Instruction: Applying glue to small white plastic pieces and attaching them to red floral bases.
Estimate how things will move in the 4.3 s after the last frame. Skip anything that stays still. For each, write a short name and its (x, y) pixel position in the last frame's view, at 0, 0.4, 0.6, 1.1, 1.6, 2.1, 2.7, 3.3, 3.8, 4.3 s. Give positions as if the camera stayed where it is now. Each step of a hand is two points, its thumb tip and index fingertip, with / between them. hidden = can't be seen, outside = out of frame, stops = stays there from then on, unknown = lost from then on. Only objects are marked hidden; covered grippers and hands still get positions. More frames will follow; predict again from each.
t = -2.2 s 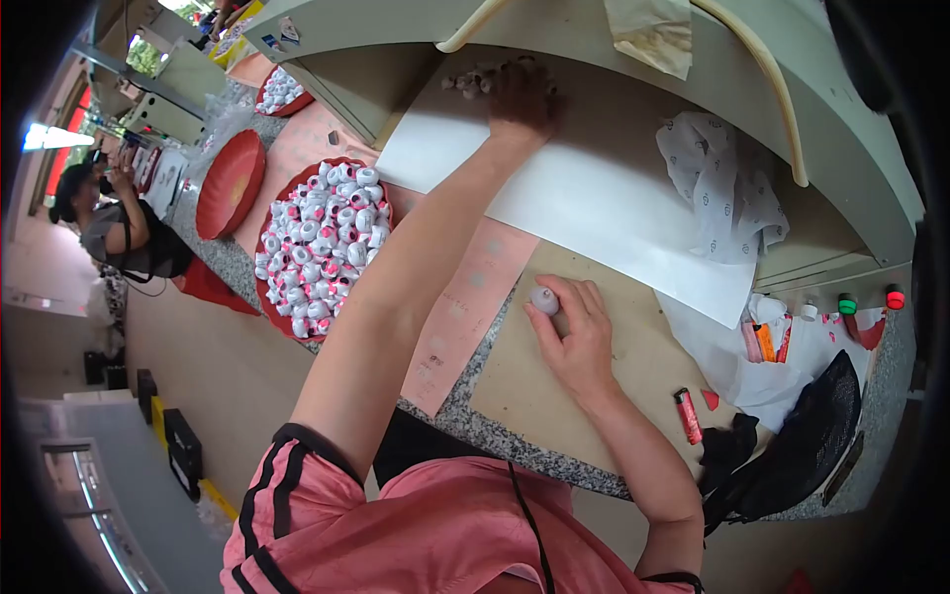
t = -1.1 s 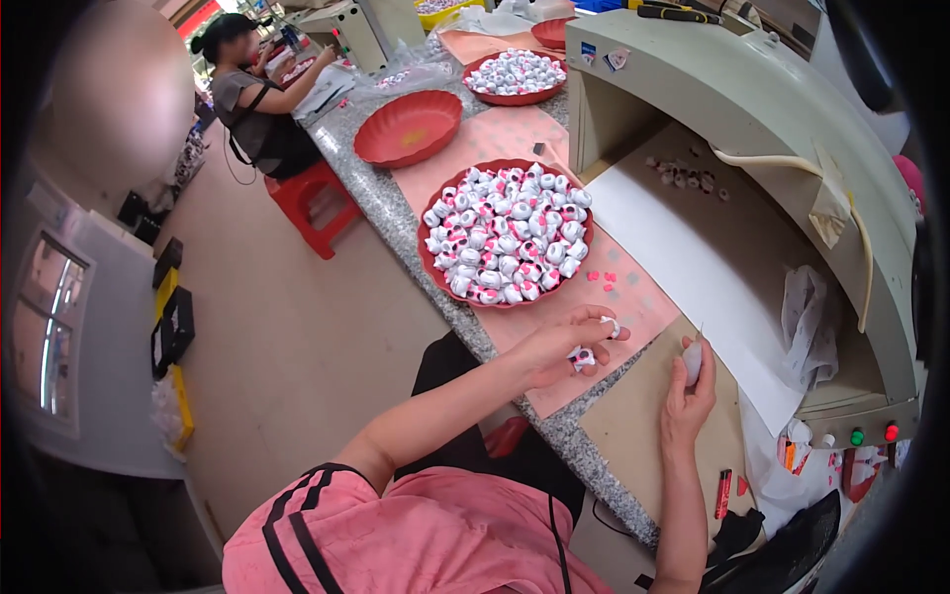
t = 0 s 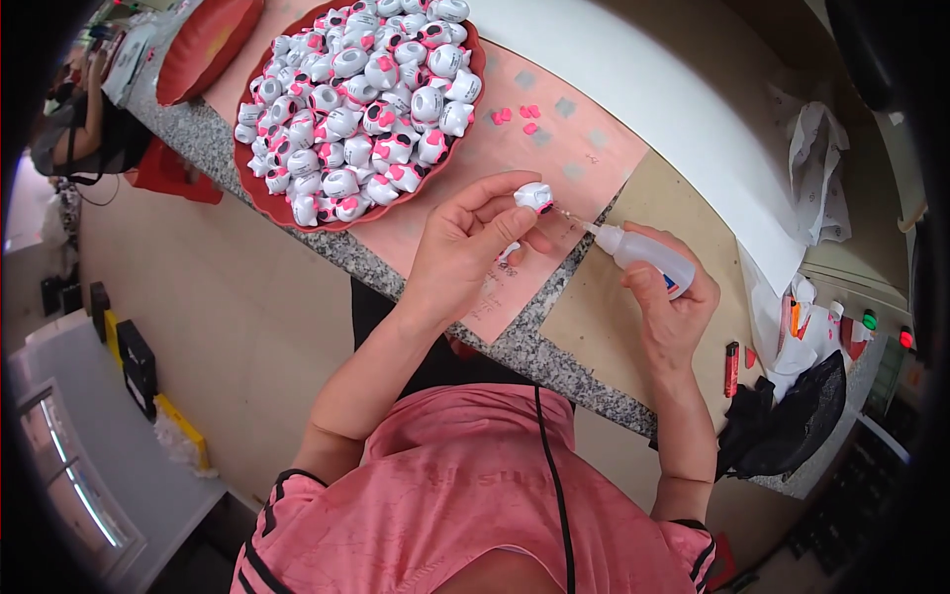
translucent glue bottle: (647, 258) (642, 252) (643, 252) (647, 249) (671, 242) (686, 225) stops
white and pink plastic figurine: (534, 198) (536, 198) (541, 200) (536, 196) (534, 199) (509, 213) (511, 219) (551, 225) (556, 228) (557, 244)
white and pink plastic figurine: (509, 251) (511, 250) (513, 251) (511, 249) (510, 249) (487, 269) (488, 269) (502, 255) (500, 250) (500, 266)
small pink plastic bow: (530, 128) (530, 128) (530, 128) (530, 128) (530, 128) (530, 128) (532, 127) (573, 219) (567, 232) (570, 252)
left hand: (528, 212)/(537, 179) (532, 214)/(541, 179) (536, 216)/(545, 181) (534, 212)/(541, 179) (533, 217)/(540, 181) (508, 232)/(517, 199) (504, 234)/(515, 203) (558, 255)/(546, 207) (553, 249)/(551, 211) (549, 253)/(560, 221)
right hand: (626, 265)/(633, 230) (627, 257)/(629, 225) (628, 256)/(627, 226) (633, 252)/(632, 225) (651, 252)/(660, 213) (665, 231)/(688, 208) (553, 129)/(548, 118) (589, 235)/(589, 220) (588, 251)/(587, 233) (587, 246)/(592, 238)

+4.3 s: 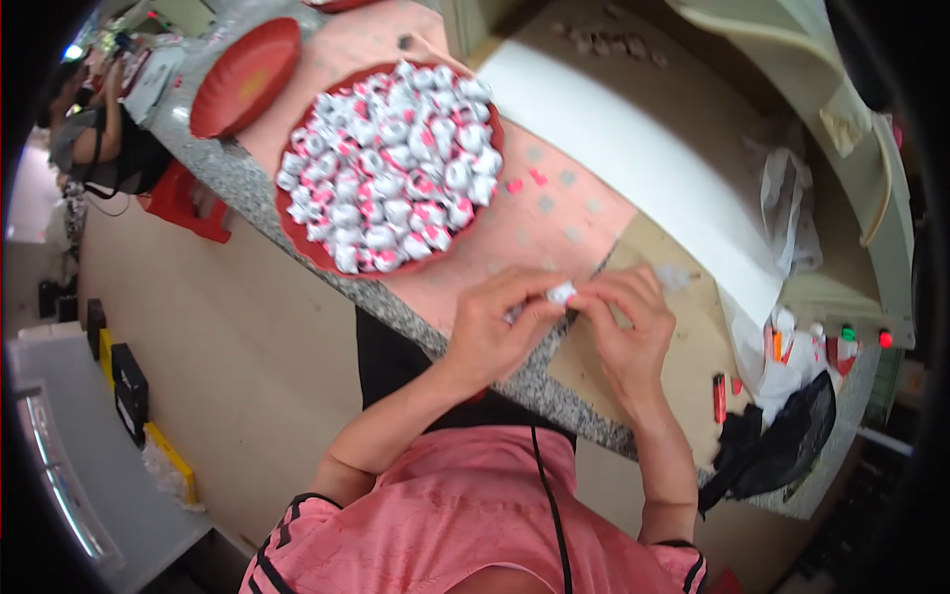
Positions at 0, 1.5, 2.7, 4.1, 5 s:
translucent glue bottle: (671, 276) (671, 276) (658, 306) (640, 307) (642, 306)
white and pink plastic figurine: (514, 313) (506, 286) hidden hidden hidden
left hand: (554, 302)/(563, 275) (539, 236)/(555, 223) (561, 263)/(563, 221) (559, 264)/(561, 230) (561, 262)/(566, 230)
right hand: (586, 295)/(590, 288) (665, 318)/(702, 272) (648, 313)/(661, 273) (621, 316)/(636, 284) (626, 313)/(637, 285)

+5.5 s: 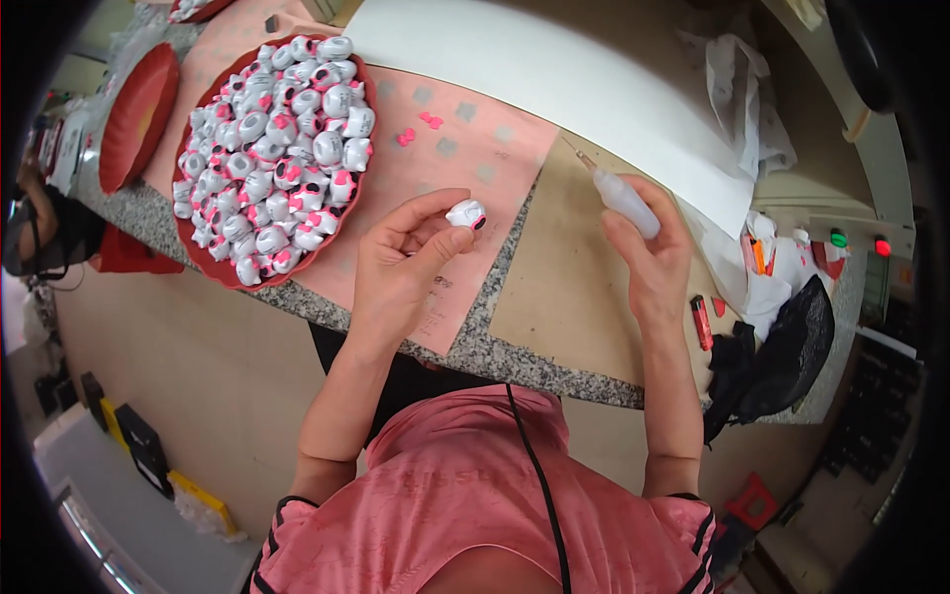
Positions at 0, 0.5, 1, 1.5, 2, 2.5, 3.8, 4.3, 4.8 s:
translucent glue bottle: (626, 203) (606, 197) stops
white and pink plastic figurine: (466, 215) (512, 262) (595, 307) (531, 283) (458, 256) (424, 254) (457, 247) (480, 255) (487, 265)
black cloth: (729, 361) (729, 361) (758, 361) (598, 310) (668, 282) stops
small pink plastic bow: (410, 134) (410, 134) (410, 134) (410, 134) (410, 134) hidden (502, 220) (491, 253) (496, 268)
left hand: (470, 235)/(469, 196) (512, 283)/(515, 245) (591, 323)/(597, 289) (576, 326)/(585, 290) (459, 279)/(463, 240) (422, 273)/(427, 235) (459, 263)/(457, 229) (486, 273)/(474, 239) (484, 282)/(482, 248)
right hand: (610, 213)/(620, 177) (638, 257)/(665, 228) (764, 361)/(778, 356) (609, 313)/(628, 295) (545, 245)/(544, 219) (439, 147)/(438, 136) (526, 216)/(524, 208) (513, 252)/(517, 242) (512, 268)/(514, 251)

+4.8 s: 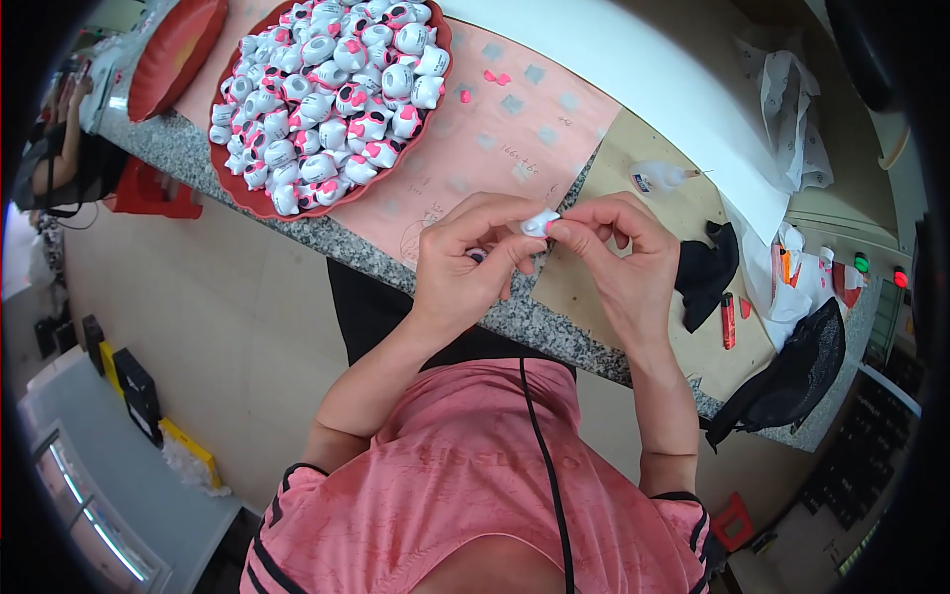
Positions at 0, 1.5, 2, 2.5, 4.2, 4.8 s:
translucent glue bottle: (658, 178) (658, 178) (659, 195) (660, 238) hidden (668, 189)
white and pink plastic figurine: (477, 255) (485, 194) (521, 180) (525, 181) (536, 180) (516, 176)
left hand: (533, 242)/(537, 207) (476, 160)/(503, 144) (497, 166)/(530, 153) (527, 199)/(528, 154) (537, 202)/(538, 159) (521, 200)/(522, 155)
right hand: (565, 230)/(568, 214) (661, 217)/(684, 187) (641, 207)/(659, 167) (625, 253)/(653, 204) unknown

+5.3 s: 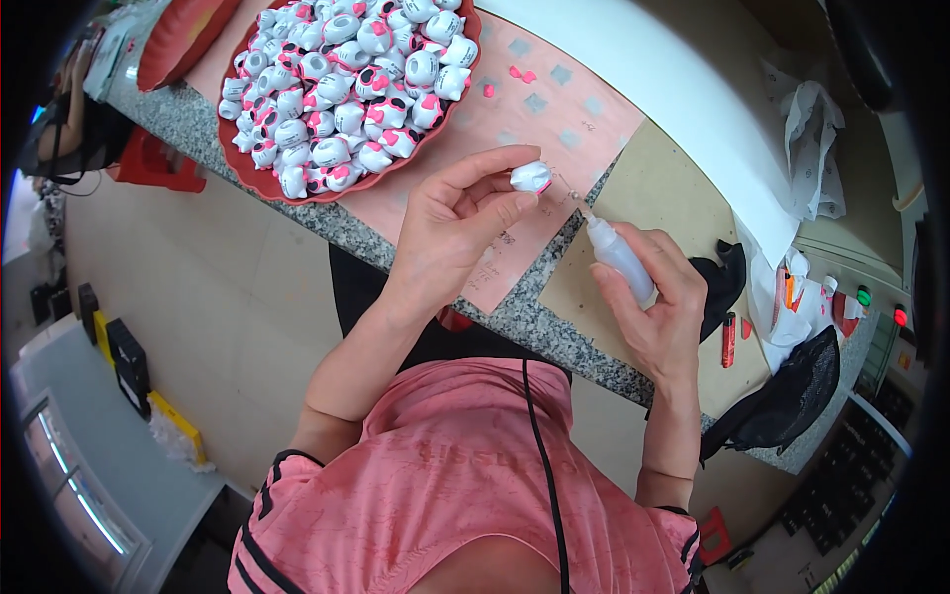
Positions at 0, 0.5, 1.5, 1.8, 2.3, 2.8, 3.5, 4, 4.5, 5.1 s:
translucent glue bottle: (620, 261) (616, 260) (670, 207) stops
white and pink plastic figurine: (531, 178) (536, 178) (498, 199) (485, 195) (537, 209) (547, 227) (548, 216) (553, 217) (564, 222) (519, 185)
small pink plastic bow: (488, 91) (488, 91) (488, 91) (514, 134) (560, 223) (560, 233) (558, 223) (564, 220) (577, 229) (531, 187)
left hand: (533, 201)/(535, 152) (538, 202)/(542, 154) (493, 220)/(499, 181) (482, 214)/(489, 176) (535, 230)/(540, 189) (539, 241)/(553, 208) (542, 228)/(557, 200) (545, 227)/(561, 202) (554, 233)/(570, 203) (503, 197)/(514, 161)
right hand: (605, 269)/(619, 226) (601, 275)/(613, 234) (523, 98)/(525, 85) (505, 93)/(508, 80) (576, 224)/(588, 208) (577, 231)/(578, 221) (576, 228)/(578, 221) (578, 231)/(580, 213) (585, 229)/(588, 217) (595, 247)/(603, 229)

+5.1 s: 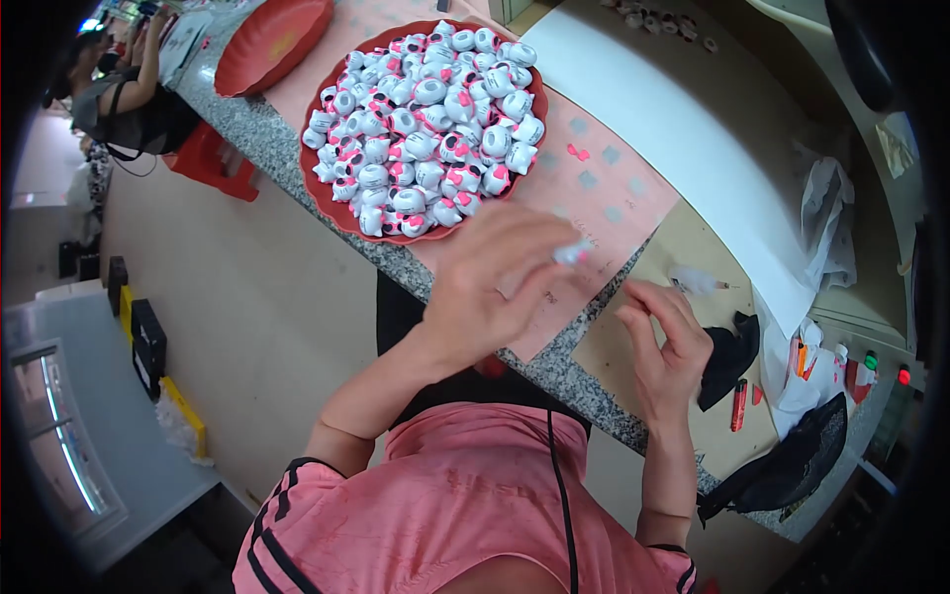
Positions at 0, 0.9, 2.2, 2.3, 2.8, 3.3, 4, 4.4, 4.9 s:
translucent glue bottle: (693, 281) (692, 267) (704, 320) (705, 324) (695, 333) (690, 328) (691, 330) (694, 328) (702, 330)
white and pink plastic figurine: hidden hidden (575, 293) (573, 265) (563, 259) (568, 262) stops
left hand: (557, 262)/(570, 232) (644, 9)/outside (594, 258)/(615, 244) (589, 260)/(610, 242) (596, 259)/(609, 235) stops
right hand: (628, 312)/(636, 297) (677, 264)/(692, 251) (685, 320)/(704, 281) (678, 325)/(704, 286) (667, 340)/(692, 300) (669, 332)/(685, 297) (666, 332)/(687, 299) (668, 330)/(688, 298) (684, 332)/(701, 295)

